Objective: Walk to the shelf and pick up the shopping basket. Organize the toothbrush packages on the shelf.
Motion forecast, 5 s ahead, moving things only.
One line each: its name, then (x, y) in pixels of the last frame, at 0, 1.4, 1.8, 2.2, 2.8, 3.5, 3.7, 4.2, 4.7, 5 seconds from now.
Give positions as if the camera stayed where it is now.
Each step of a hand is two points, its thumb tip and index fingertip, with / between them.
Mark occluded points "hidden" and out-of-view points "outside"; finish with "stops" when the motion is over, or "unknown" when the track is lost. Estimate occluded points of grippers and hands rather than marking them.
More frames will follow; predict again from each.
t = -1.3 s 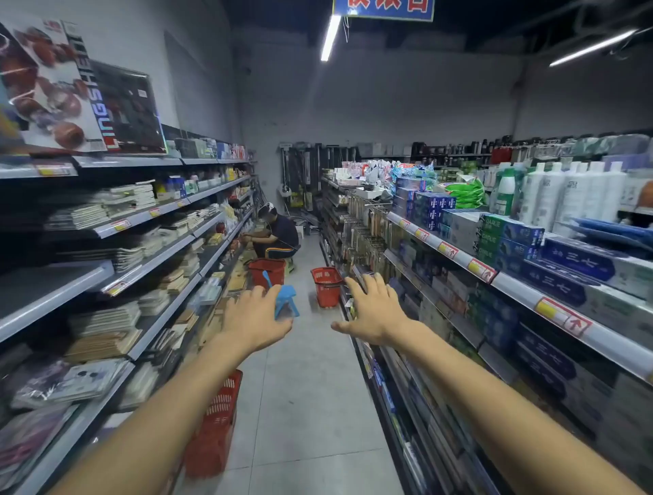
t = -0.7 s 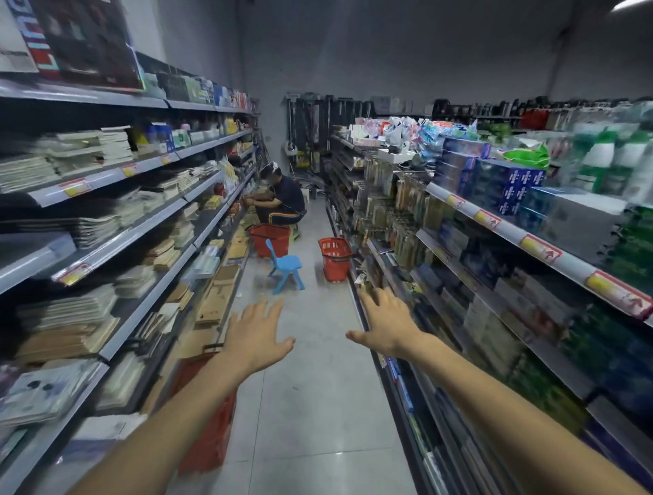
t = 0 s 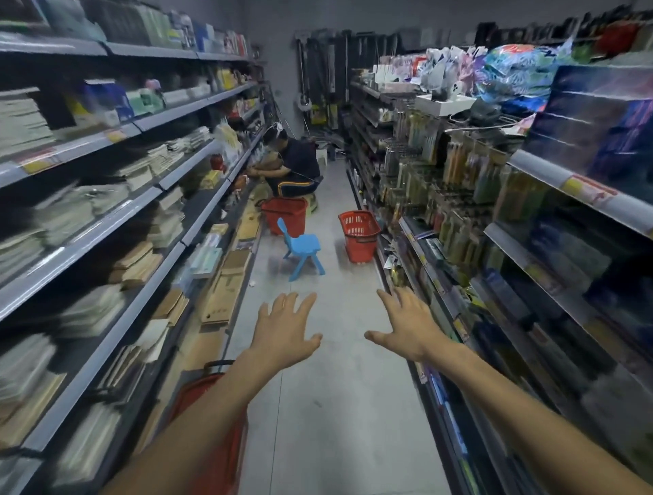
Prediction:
left hand: (321, 332)/(311, 290) (321, 180)/(317, 179) (323, 171)/(322, 167) (333, 159)/(334, 159) (351, 159)/(355, 157) (351, 190)/(357, 190) (352, 203)/(358, 201) (355, 214)/(362, 211) (348, 209)/(355, 204) (354, 211)/(361, 206)
right hand: (365, 330)/(381, 287) (338, 184)/(344, 177) (337, 173)/(344, 169) (344, 167)/(352, 163) (357, 163)/(368, 163) (354, 195)/(363, 197) (354, 207)/(363, 209) (355, 220)/(365, 221) (349, 213)/(360, 211) (354, 216)/(365, 214)

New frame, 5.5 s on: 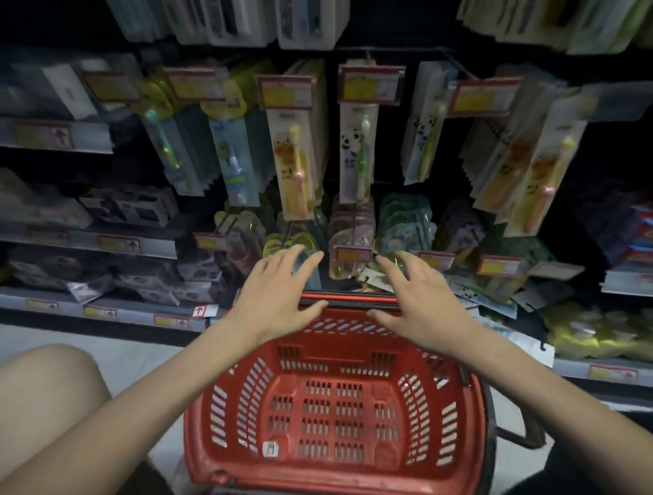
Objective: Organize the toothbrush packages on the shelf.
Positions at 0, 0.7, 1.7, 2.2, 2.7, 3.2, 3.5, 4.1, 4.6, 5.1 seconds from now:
panda pack with green toothbrush: (357, 151) (357, 151) (373, 136) (385, 147) (385, 147) (380, 142) (379, 140) (365, 156) (366, 185) (365, 203)
panda pack with blue toothbrush: hidden hidden hidden hidden hidden hidden hidden (344, 150) (346, 172) (347, 182)
left hand: (327, 297)/(319, 246) (329, 265)/(314, 225) (337, 202)/(342, 184) (334, 198)/(335, 178) (351, 194)/(331, 164) (372, 187)/(347, 166) (375, 177)/(350, 159) (377, 194)/(369, 175) (393, 211)/(379, 195) (381, 224)/(378, 206)
right hand: (365, 308)/(380, 252) (380, 274)/(391, 227) (335, 145)/(361, 130) (351, 165)/(366, 142) (343, 168)/(371, 129) (348, 161)/(373, 139) (343, 160)/(363, 139) (341, 150)/(349, 140) (347, 164)/(351, 155) (347, 176)/(346, 170)

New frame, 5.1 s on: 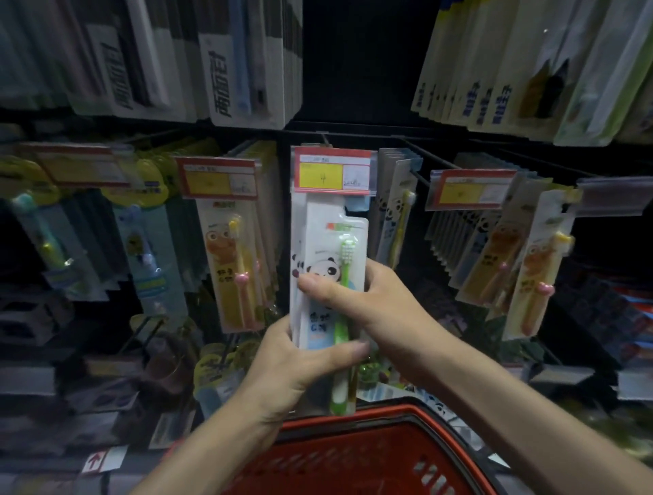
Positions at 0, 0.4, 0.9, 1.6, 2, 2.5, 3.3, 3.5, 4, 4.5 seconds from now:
panda pack with green toothbrush: (334, 311) (349, 363) (383, 337) (399, 263) (408, 237) (405, 226) hidden hidden hidden hidden
panda pack with blue toothbrush: (309, 291) (322, 352) (352, 331) (355, 288) (363, 290) (360, 293) (393, 258) (400, 246) (397, 231) (406, 231)
panda pack with yellow toothbrush: (297, 286) (305, 350) (333, 325) (335, 278) (340, 281) (340, 282) (344, 283) (342, 283) (348, 285) (350, 284)
left hand: (361, 354)/(353, 322) (368, 390)/(367, 372) (392, 353)/(380, 339) (374, 299)/(367, 305) (382, 302)/(375, 306) (366, 287)/(379, 308) (365, 282)/(372, 292) (356, 279)/(368, 291) (355, 282)/(373, 294) (346, 285)/(359, 288)
right hand: (308, 285)/(306, 273) (331, 319)/(312, 326) (371, 305)/(358, 309) (398, 259)/(394, 254) (404, 235)/(405, 232) (403, 227)/(402, 229) (400, 251)/(398, 243) (407, 237)/(406, 229) (401, 225)/(405, 217) (409, 228)/(412, 225)

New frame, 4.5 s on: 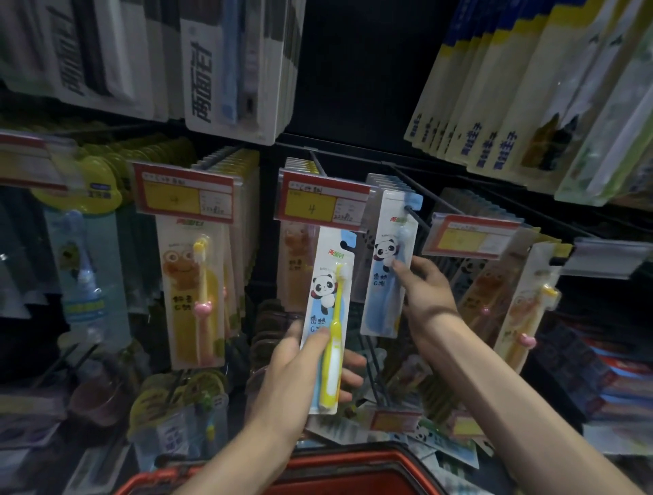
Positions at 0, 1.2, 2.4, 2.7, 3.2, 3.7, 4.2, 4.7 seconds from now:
panda pack with yellow toothbrush: (328, 319) (377, 292) (393, 279) (398, 275) (398, 267) stops
left hand: (324, 323)/(338, 326) (356, 343)/(365, 348) (349, 348)/(359, 338) (359, 352)/(361, 328) (363, 359)/(362, 331) (465, 384)/(451, 351) (531, 328)/(488, 275) (543, 328)/(510, 296)
right hand: (394, 261)/(397, 258) (386, 280)/(383, 273) (402, 269)/(400, 263) (408, 268)/(406, 264) (407, 316)/(416, 290) (536, 307)/(540, 318) (500, 295)/(516, 274) (496, 290)/(507, 275)

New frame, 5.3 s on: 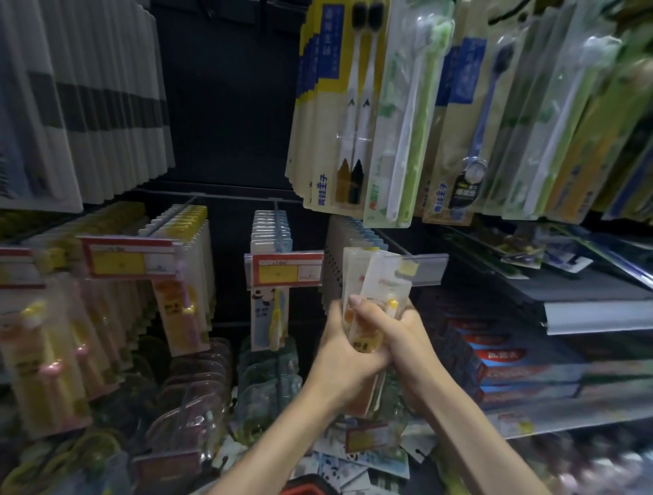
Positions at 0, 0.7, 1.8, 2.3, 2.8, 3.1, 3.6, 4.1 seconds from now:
frog pack with pink toothbrush: (377, 327) (301, 411) (166, 436) (178, 340) (154, 317) (150, 323) (163, 319) (164, 299)
frog pack with purple toothbrush: (359, 322) (326, 439) (76, 474) outside (47, 412) (34, 408) (29, 429) (39, 446)
frog pack with pink toothbrush: (350, 318) (270, 407) (63, 470) (39, 470) (33, 417) (22, 415) (19, 424) (31, 432)
left hand: (400, 346)/(368, 306) (329, 410)/(315, 374) (108, 427)/(125, 405) (83, 449)/(98, 423) (91, 408)/(89, 388) (62, 417)/(94, 378) (61, 414)/(80, 383) (73, 408)/(86, 388)
right hand: (352, 302)/(361, 291) (285, 375)/(292, 365) (146, 385)/(134, 398) (171, 339)/(156, 324) (155, 305)/(152, 288) (150, 310)/(149, 293) (162, 305)/(161, 294) (181, 342)/(209, 309)

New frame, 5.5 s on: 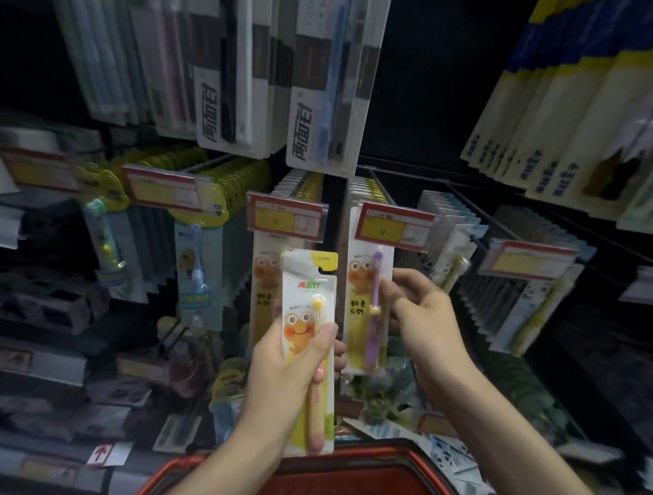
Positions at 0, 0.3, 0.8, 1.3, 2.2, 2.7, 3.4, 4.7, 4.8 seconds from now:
frog pack with purple toothbrush: (368, 291) (363, 291) (368, 276) hidden hidden hidden hidden hidden hidden
frog pack with pink toothbrush: (308, 352) (312, 361) (338, 364) (352, 346) (355, 292) (364, 284) (371, 275) hidden hidden
frog pack with blue toothbrush: hidden hidden (310, 352) (309, 356) (303, 354) (303, 349) (331, 334) (359, 292) (359, 292)
left hand: (333, 325)/(330, 325) (332, 340)/(334, 325) (354, 354)/(341, 327) (336, 336)/(335, 321) (306, 336)/(320, 339) (304, 330)/(320, 329) (331, 330)/(336, 323) (339, 320)/(345, 299) (339, 318)/(342, 301)
right hand: (386, 279)/(373, 276) (380, 284)/(366, 286) (356, 339)/(349, 344) (371, 327)/(361, 326) (373, 273)/(366, 270) (380, 276)/(374, 275) (360, 327)/(354, 327) (380, 300)/(369, 301) (379, 302)/(369, 303)

